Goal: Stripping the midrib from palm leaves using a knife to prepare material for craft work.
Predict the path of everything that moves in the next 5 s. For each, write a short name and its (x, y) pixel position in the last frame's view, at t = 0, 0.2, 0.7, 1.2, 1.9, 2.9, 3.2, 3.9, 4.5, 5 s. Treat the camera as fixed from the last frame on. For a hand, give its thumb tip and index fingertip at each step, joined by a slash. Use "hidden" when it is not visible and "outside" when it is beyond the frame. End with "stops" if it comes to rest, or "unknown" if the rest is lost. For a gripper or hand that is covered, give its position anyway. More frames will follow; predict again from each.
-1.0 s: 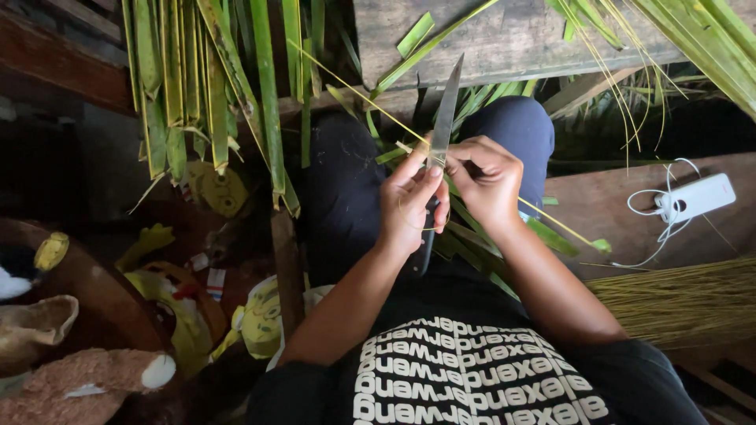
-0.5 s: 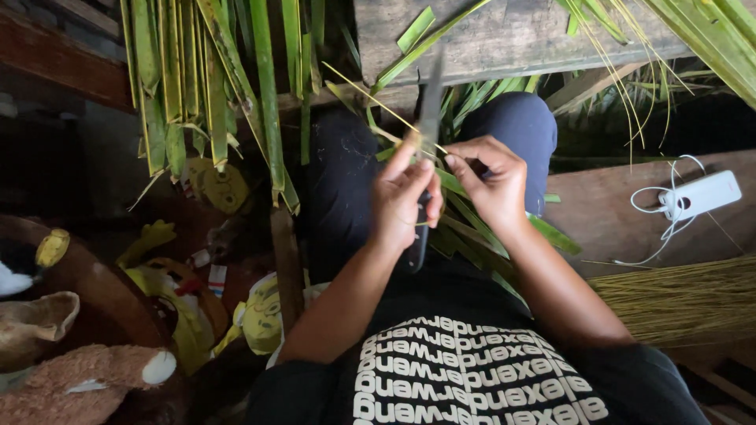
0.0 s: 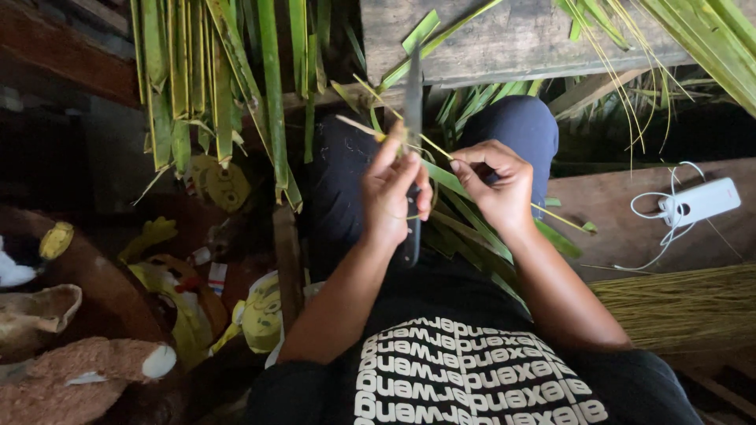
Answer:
black-handled knife: (412, 142) (427, 150) (442, 158) (450, 162) (450, 163) (442, 155) (418, 147) (427, 146) (415, 136) (412, 133)
thin palm leaf midrib: (452, 158) (448, 154) (458, 140) (467, 150) (466, 149) (452, 154) (442, 158) (438, 139) (428, 134) (425, 138)
left hand: (415, 157)/(400, 121) (428, 167)/(415, 130) (442, 181)/(427, 130) (448, 184)/(440, 137) (447, 184)/(437, 137) (441, 179)/(427, 133) (419, 168)/(404, 125) (427, 168)/(412, 124) (417, 160)/(402, 116) (413, 153)/(398, 108)
right hand: (454, 165)/(454, 160) (450, 159)/(450, 156) (460, 146)/(462, 141) (454, 149)/(458, 152) (457, 148)/(456, 148) (452, 160)/(450, 156) (450, 166)/(448, 159) (434, 145)/(434, 139) (431, 142)/(431, 134) (429, 145)/(429, 141)

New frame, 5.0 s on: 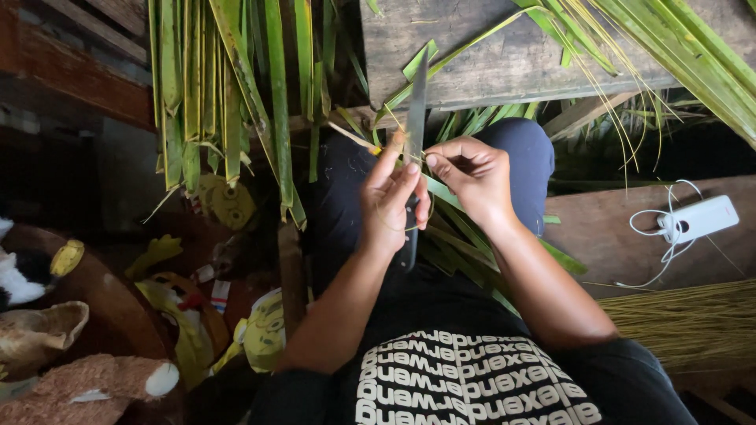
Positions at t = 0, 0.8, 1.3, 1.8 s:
black-handled knife: (413, 149) (450, 146) (444, 154) (420, 143)
thin palm leaf midrib: (426, 153) (462, 143) (457, 145) (447, 156)
left hand: (415, 167)/(401, 126) (449, 172)/(430, 119) (445, 169)/(433, 127) (423, 157)/(406, 122)
right hand: (430, 160)/(430, 156) (461, 146)/(462, 137) (447, 146)/(453, 143) (450, 164)/(452, 159)

